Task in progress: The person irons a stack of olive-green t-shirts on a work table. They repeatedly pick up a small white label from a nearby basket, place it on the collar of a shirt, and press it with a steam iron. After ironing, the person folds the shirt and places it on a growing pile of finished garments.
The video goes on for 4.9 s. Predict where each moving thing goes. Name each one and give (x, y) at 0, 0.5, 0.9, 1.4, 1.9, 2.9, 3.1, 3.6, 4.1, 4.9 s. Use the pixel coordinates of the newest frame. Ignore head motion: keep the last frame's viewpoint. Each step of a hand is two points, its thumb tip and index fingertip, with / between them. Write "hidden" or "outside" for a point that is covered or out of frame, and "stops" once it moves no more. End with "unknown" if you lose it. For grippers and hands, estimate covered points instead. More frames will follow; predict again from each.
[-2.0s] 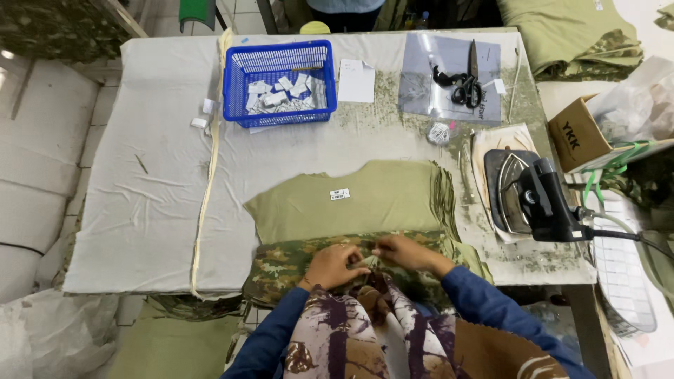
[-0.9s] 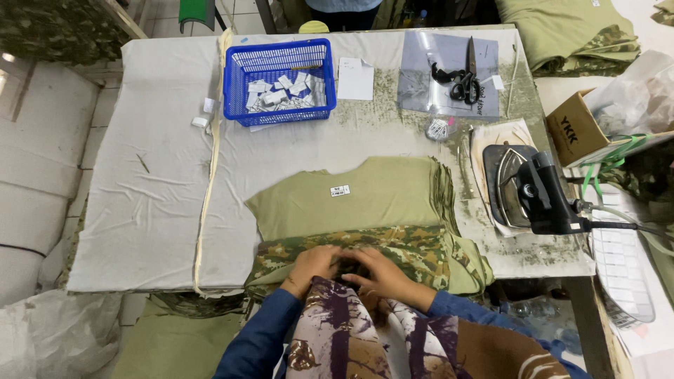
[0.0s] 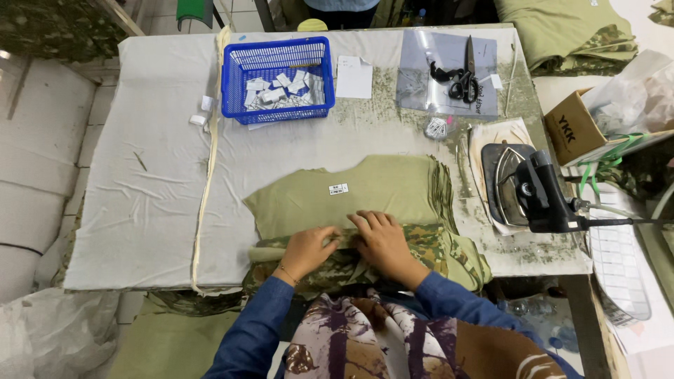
olive and camouflage shirt panel: (345, 247) (352, 201) (354, 199) (343, 203) stops
small white printed label: hidden hidden hidden hidden (441, 118) (366, 191) (366, 191) (339, 188) stops
left hand: (339, 241)/(338, 235) (280, 185)/(278, 183) (287, 168)/(283, 171) (308, 183)/(292, 164) (375, 220)/(376, 204) (380, 216)/(377, 202) (316, 191)/(302, 174) (330, 191)/(296, 171) stops
right hand: (358, 242)/(351, 217) (426, 168)/(425, 164) (422, 156)/(424, 151) (404, 158)/(420, 142) (437, 124)/(440, 118) (379, 173)/(371, 161) (385, 171)/(388, 161) (344, 186)/(358, 177) (348, 187)/(364, 177) (348, 187)/(365, 178)

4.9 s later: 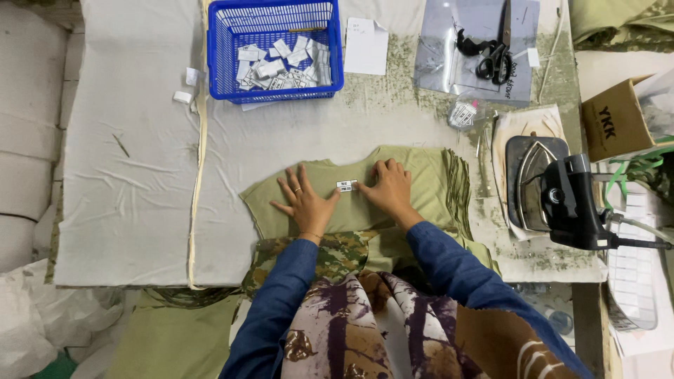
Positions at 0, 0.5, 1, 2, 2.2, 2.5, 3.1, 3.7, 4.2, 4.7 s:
black steam iron: (562, 199) (556, 194) (367, 183) (556, 203) stops
olive and camouflage shirt panel: hidden hidden hidden hidden hidden (360, 261) (372, 264) (371, 276) (356, 269) (348, 263)
left hand: (337, 191)/(301, 167) (282, 185)/(258, 171) (272, 186)/(257, 173) (333, 226)/(325, 209) (365, 256)/(359, 242) (364, 268)/(356, 263) (369, 279)/(367, 270) (363, 286)/(368, 278) (356, 280)/(360, 272) (359, 263)/(352, 254)
right hand: (356, 187)/(375, 176) (550, 162)/(578, 152) (333, 204)/(331, 174) (480, 183)/(499, 166) (370, 267)/(373, 259) (364, 274)/(376, 258) (405, 272)/(395, 264) (409, 294)/(408, 288) (390, 249)/(461, 271) (356, 298)/(357, 255)

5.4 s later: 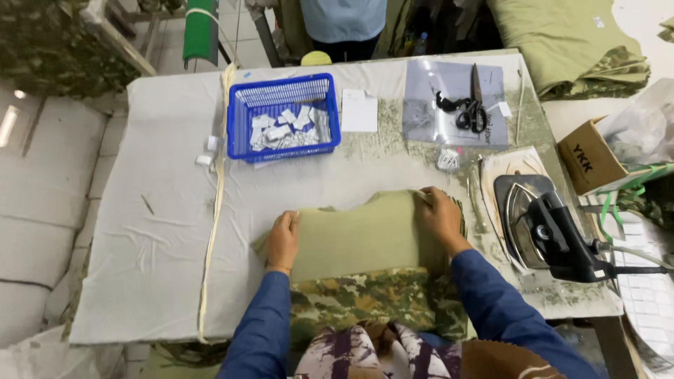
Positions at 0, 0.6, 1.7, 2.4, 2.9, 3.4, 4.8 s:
black steam iron: (550, 234) (550, 234) (550, 234) (550, 234) (550, 234) (550, 234) (349, 225)
olive and camouflage shirt panel: (363, 242) (360, 232) (360, 243) (351, 246) stops
small white printed label: hidden hidden (341, 242) (327, 245) (348, 227) (349, 224) hidden
left hand: (295, 216)/(295, 218) (318, 225)/(306, 207) (341, 251)/(344, 250) (327, 250)/(330, 247) (338, 232)/(319, 214) (341, 230)/(307, 210) (276, 230)/(261, 220)
right hand: (424, 204)/(420, 193) (450, 142)/(454, 140) (399, 221)/(396, 204) (399, 191)/(400, 184) (354, 230)/(361, 221) (358, 225)/(375, 215) (323, 241)/(319, 217)

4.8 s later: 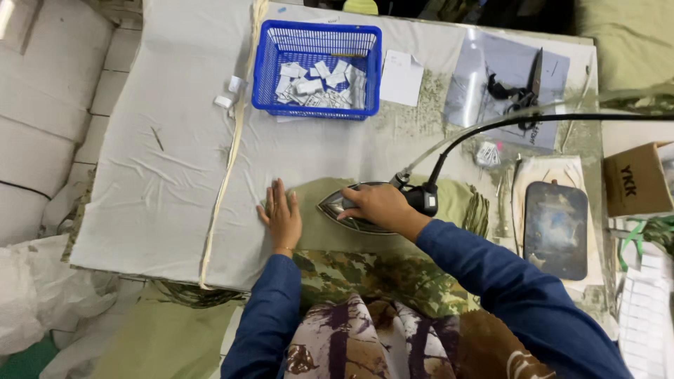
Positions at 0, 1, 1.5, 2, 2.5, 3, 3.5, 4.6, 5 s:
black steam iron: (375, 206) (576, 254) stops
olive and camouflage shirt panel: hidden (376, 283) (375, 280) (358, 273) (372, 226) (379, 220) (371, 223) stops
left hand: (294, 196)/(280, 181) (386, 293)/(377, 280) (366, 288)/(369, 275) (345, 266)/(340, 262) (306, 207)/(302, 200) (318, 175)/(318, 172) (370, 230)/(371, 207) (355, 210)/(323, 182) (357, 208)/(325, 180)
right hand: (346, 220)/(346, 193) (384, 293)/(388, 286) (387, 283)/(388, 280) (358, 295)/(365, 256) (449, 209)/(447, 201) (450, 174)/(457, 176) (472, 159)/(476, 150) (377, 202)/(396, 195) (378, 203)/(397, 196)

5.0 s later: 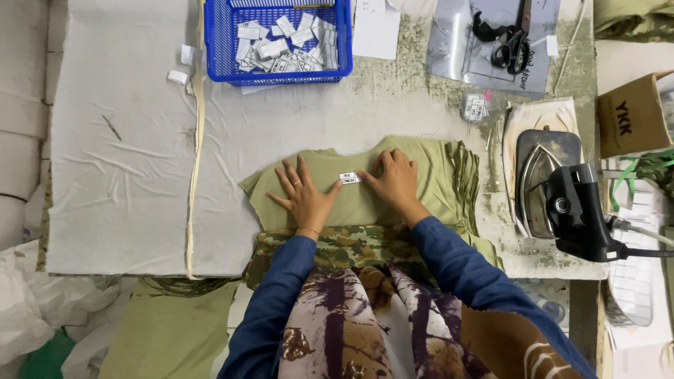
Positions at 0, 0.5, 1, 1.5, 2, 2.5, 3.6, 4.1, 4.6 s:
black steam iron: (568, 207) (561, 200) (345, 181) (538, 175) (567, 194) stops
olive and camouflage shirt panel: hidden hidden hidden hidden hidden (360, 246) (359, 252) (349, 244) (357, 186)
left hand: (338, 184)/(300, 158) (282, 178)/(260, 162) (272, 180)/(258, 166) (272, 180)/(258, 166) (344, 227)/(340, 216) (368, 280)/(359, 264) (359, 274)/(358, 269) (310, 269)/(330, 259) (283, 179)/(279, 176)
right hand: (360, 176)/(380, 166) (564, 163)/(590, 176) (308, 199)/(307, 170) (530, 137)/(555, 138) (376, 260)/(378, 237) (375, 260)/(374, 254) (370, 276)/(382, 273) (411, 262)/(398, 247) (448, 163)/(447, 165)

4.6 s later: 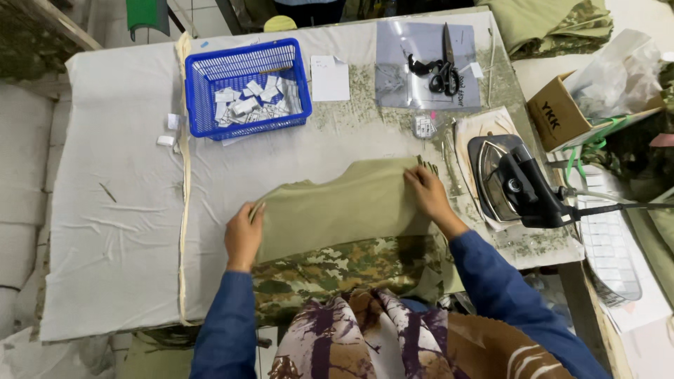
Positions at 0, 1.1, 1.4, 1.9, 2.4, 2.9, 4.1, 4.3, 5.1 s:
black steam iron: (520, 186) (520, 186) (520, 186) (520, 186) (520, 186) (513, 178) (506, 187) (512, 193) (512, 193)
small white printed label: hidden (429, 121) (342, 190) (326, 200) stops
left hand: (262, 207)/(259, 206) (288, 204)/(270, 188) (289, 207)/(265, 193) (315, 206)/(276, 191) (320, 206)/(277, 190) (280, 204)/(257, 192) (325, 255)/(319, 240) (345, 265)/(344, 255) (346, 274)/(344, 274)
right hand: (406, 173)/(406, 176) (426, 122)/(428, 115) (338, 187)/(350, 185) (333, 202)/(352, 190) (335, 200)/(355, 191) (501, 149)/(523, 146) (499, 148)/(520, 157) (418, 215)/(419, 200) (360, 270)/(361, 264)

